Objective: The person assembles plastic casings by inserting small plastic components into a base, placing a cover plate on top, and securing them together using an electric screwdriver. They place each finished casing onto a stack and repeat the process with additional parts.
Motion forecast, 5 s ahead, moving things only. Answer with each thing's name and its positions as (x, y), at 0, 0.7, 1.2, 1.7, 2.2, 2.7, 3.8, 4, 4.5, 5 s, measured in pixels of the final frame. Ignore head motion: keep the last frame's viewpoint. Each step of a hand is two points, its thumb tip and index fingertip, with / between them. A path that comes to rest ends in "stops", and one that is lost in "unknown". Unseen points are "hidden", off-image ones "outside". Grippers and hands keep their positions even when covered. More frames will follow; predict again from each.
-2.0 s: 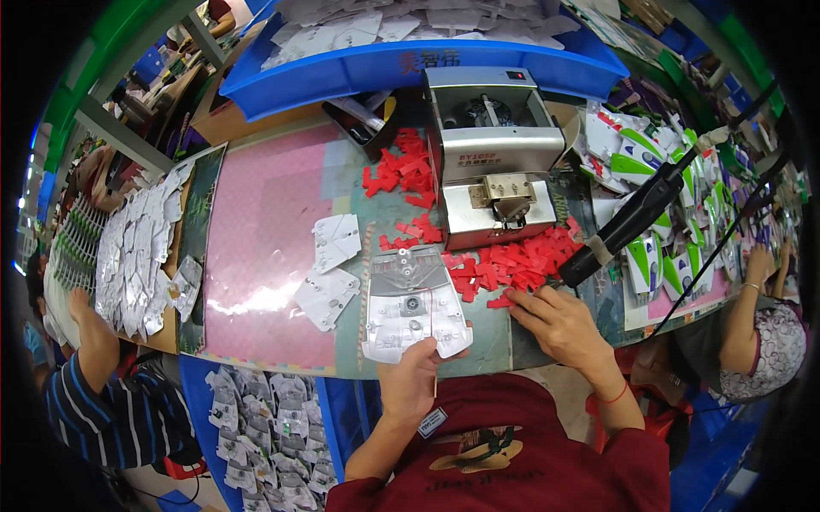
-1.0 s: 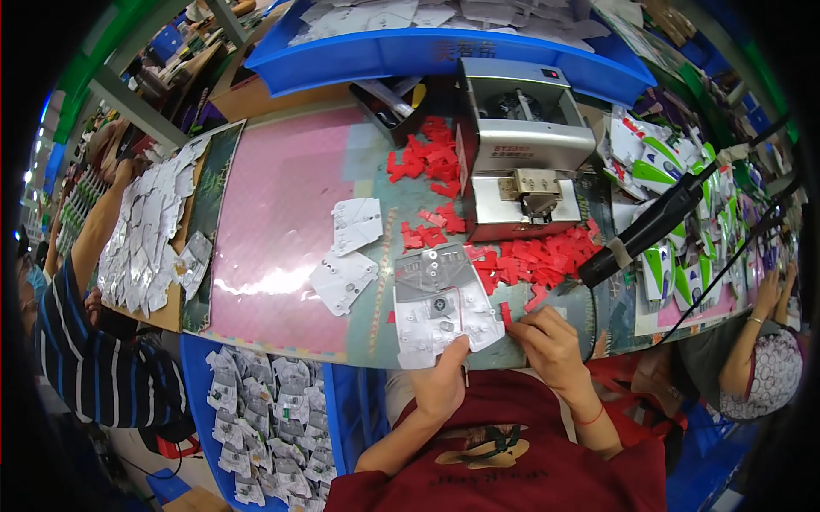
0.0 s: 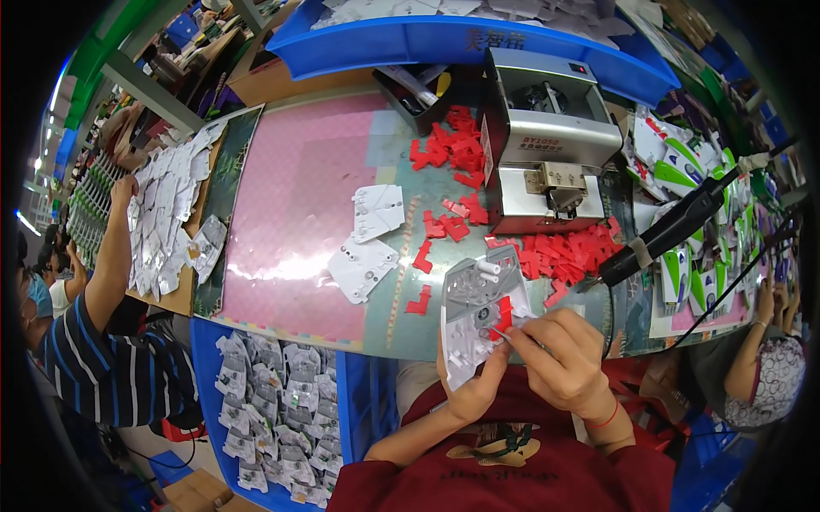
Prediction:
white and green casing base: (479, 314) (459, 317) (429, 379) (446, 394) (453, 376) (488, 389) (464, 349) (473, 327) (513, 326) (536, 332)
red plastic insert: (502, 319) (478, 326) (425, 391) (440, 408) (447, 393) (481, 403) (461, 365) (476, 342) (508, 342) (538, 349)
red plastic insert: (423, 257) (423, 257) (423, 257) (425, 266) (442, 329) (467, 388) (449, 337) (460, 313) (503, 312) (529, 315)
white cover plate: (378, 211) (378, 211) (378, 211) (378, 211) (378, 211) (378, 211) (417, 195) (536, 281) (549, 317) (573, 321)
left hand: (501, 348)/(492, 328) (468, 347)/(459, 329) (408, 390)/(408, 361) (422, 405)/(434, 384) (431, 387)/(449, 352) (470, 396)/(484, 365) (443, 361)/(455, 333) (455, 335)/(465, 306) (500, 330)/(508, 300) (527, 338)/(538, 300)
right hand: (528, 354)/(520, 332) (498, 355)/(486, 345) (497, 317)/(490, 307) (433, 273)/(418, 260) (476, 321)/(465, 310) (487, 378)/(479, 370) (449, 196)/(448, 188) (560, 251)/(546, 233) (572, 290)/(554, 284) (603, 317)/(598, 304)

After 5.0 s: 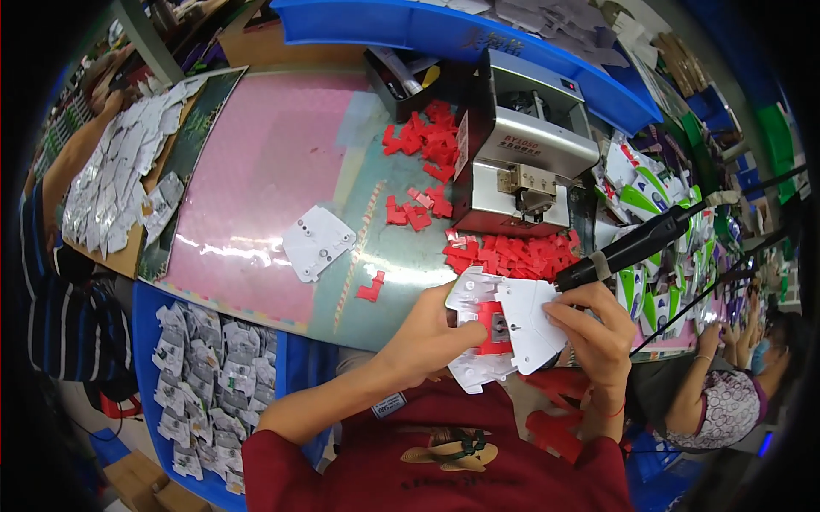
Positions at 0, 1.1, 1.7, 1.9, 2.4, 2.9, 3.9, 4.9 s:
white and green casing base: (493, 329) (496, 335) (490, 334) (486, 331) (479, 327) (465, 311) (455, 283) (468, 295)
red plastic insert: (488, 311) (490, 315) (492, 319) (488, 320) (479, 312) (461, 298) (447, 270) (463, 276)
white cover plate: (532, 323) (530, 332) (518, 325) (513, 323) (510, 325) (492, 305) (479, 269) (495, 286)
black electric screwdriver: (628, 248) (628, 248) (628, 248) (628, 248) (628, 248) (630, 228) (678, 226) (674, 199)
left hand: (484, 335)/(497, 298) (488, 341)/(503, 316) (485, 343)/(493, 301) (485, 341)/(491, 300) (492, 333)/(490, 308) (476, 322)/(470, 285) (468, 292)/(462, 263) (481, 299)/(481, 275)
right hand: (560, 321)/(558, 308) (547, 344)/(545, 312) (506, 374)/(518, 293) (498, 366)/(515, 292) (626, 312)/(634, 281) (582, 245)/(591, 237) (548, 259)/(626, 179) (559, 200)/(559, 188)

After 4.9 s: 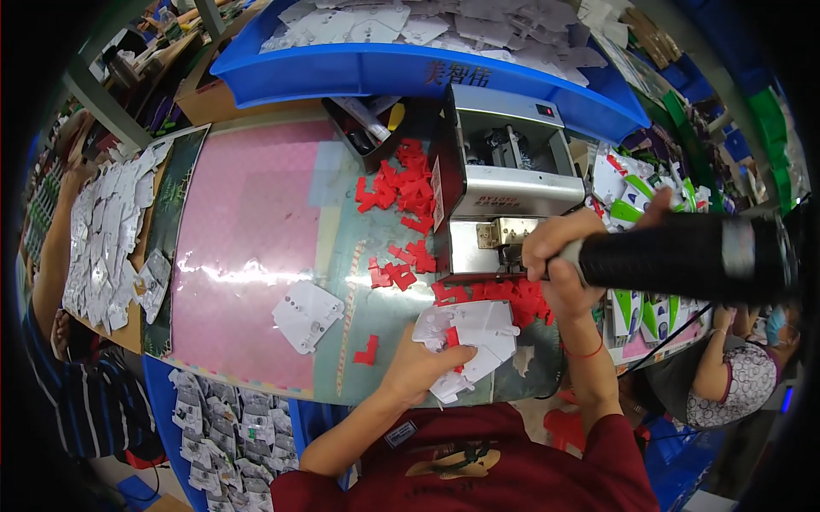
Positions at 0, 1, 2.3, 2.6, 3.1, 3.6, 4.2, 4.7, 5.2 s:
white and green casing base: (461, 346) (478, 357) (463, 343) (464, 340) (459, 351) (519, 396) (724, 290) hidden hidden
red plastic insert: (452, 335) (473, 347) (454, 332) (453, 329) (444, 350) hidden hidden hidden hidden
white cover plate: (486, 335) (500, 355) (484, 327) (484, 324) (487, 338) hidden hidden hidden hidden
black electric screwdriver: (666, 259) (649, 349) (644, 348) (637, 390) (624, 285) (613, 278) stops
left hand: (473, 350)/(472, 323) (491, 367)/(495, 344) (479, 348)/(471, 319) (479, 349)/(469, 320) (471, 362)/(466, 321) (515, 409)/(548, 378) (527, 404)/(547, 343) (495, 379)/(504, 336) (222, 372)/(226, 332)
right hand: (541, 263)/(541, 246) (526, 380)/(646, 266) (527, 405)/(626, 287) (519, 421)/(637, 325) (586, 310)/(598, 273) (568, 383)/(565, 351) (731, 326)/(723, 317) (700, 230)/(715, 220) (655, 393)/(655, 386)

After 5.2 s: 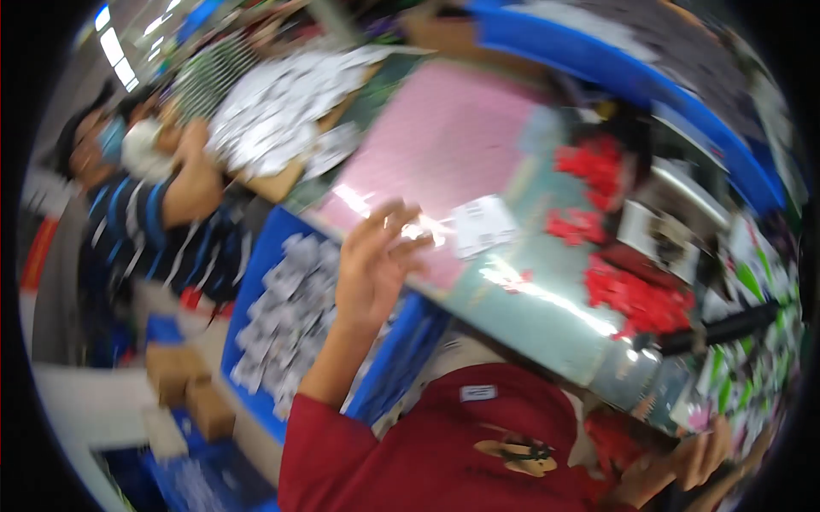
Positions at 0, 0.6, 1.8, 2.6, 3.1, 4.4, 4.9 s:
white and green casing base: hidden hidden hidden (476, 271) (607, 298) (589, 327) (591, 334)
left hand: (381, 230)/(397, 205) (329, 331)/(332, 325) (285, 321)/(286, 322) (432, 308)/(455, 267) (587, 349)/(596, 310) (578, 369)/(583, 339) (575, 382)/(582, 353)
right hand: (702, 444)/(706, 436) (535, 379)/(523, 374) (533, 386)/(511, 376) (579, 382)/(567, 365) (607, 362)/(623, 344) (636, 373)/(642, 362) (625, 364)/(628, 342)

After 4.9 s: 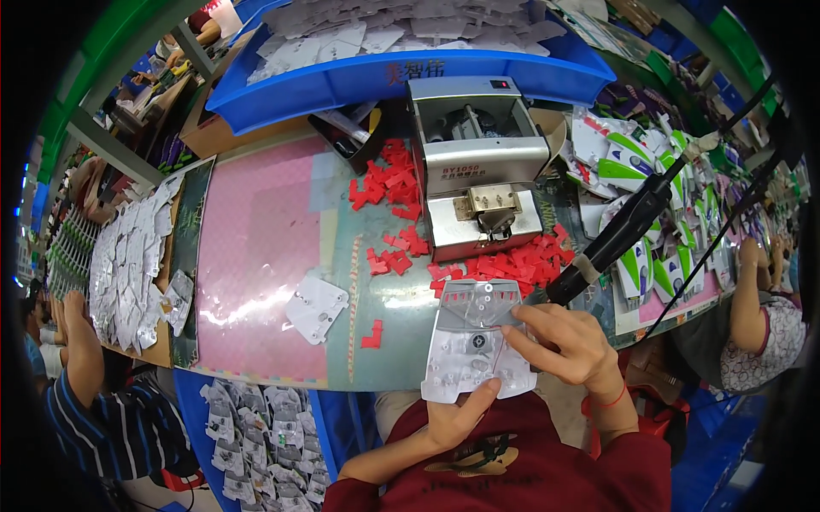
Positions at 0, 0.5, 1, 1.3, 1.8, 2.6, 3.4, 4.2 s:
white and green casing base: (478, 339) (473, 340) (475, 340) (471, 341) (397, 308) (420, 315) (430, 328) (424, 335)
red plastic insert: hidden hidden hidden hidden hidden (509, 298) (449, 333) (439, 350)
left hand: (493, 386)/(484, 356) (486, 385)/(478, 357) (490, 382)/(489, 349) (488, 383)/(484, 350) (415, 345)/(407, 310) (441, 350)/(418, 318) (457, 363)/(447, 346) (428, 371)/(418, 351)
right hand: (529, 346)/(516, 330) (520, 352)/(508, 334) (523, 344)/(504, 329) (511, 335)/(486, 319) (552, 292)/(533, 270) (530, 325)/(518, 309) (481, 364)/(466, 343) (455, 380)/(446, 371)

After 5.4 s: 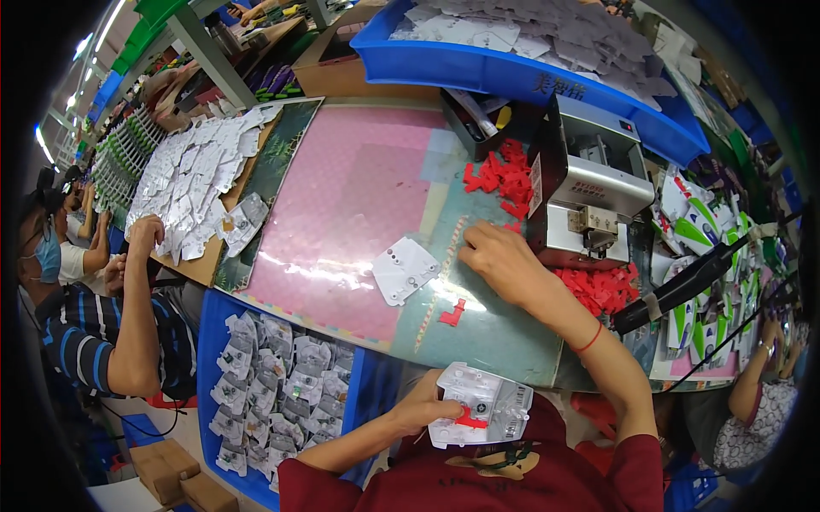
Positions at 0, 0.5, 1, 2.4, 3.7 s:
white and green casing base: (482, 406) (491, 384) (511, 404) (487, 386) (535, 346)
red plastic insert: (470, 419) (479, 399) (502, 413) (476, 402) (537, 362)
red plastic insert: hidden (504, 338) (506, 390) (478, 377) (534, 330)
white cover plate: (405, 270) (405, 270) (405, 270) (426, 252) (571, 340)
left hand: (459, 413)/(478, 386) (470, 392)/(489, 366) (496, 406)/(513, 380) (467, 391)/(485, 369) (530, 349)/(541, 325)
right hand: (479, 264)/(471, 257) (529, 339)/(523, 328) (522, 386)/(525, 378) (443, 243)/(445, 231) (602, 336)/(598, 321)

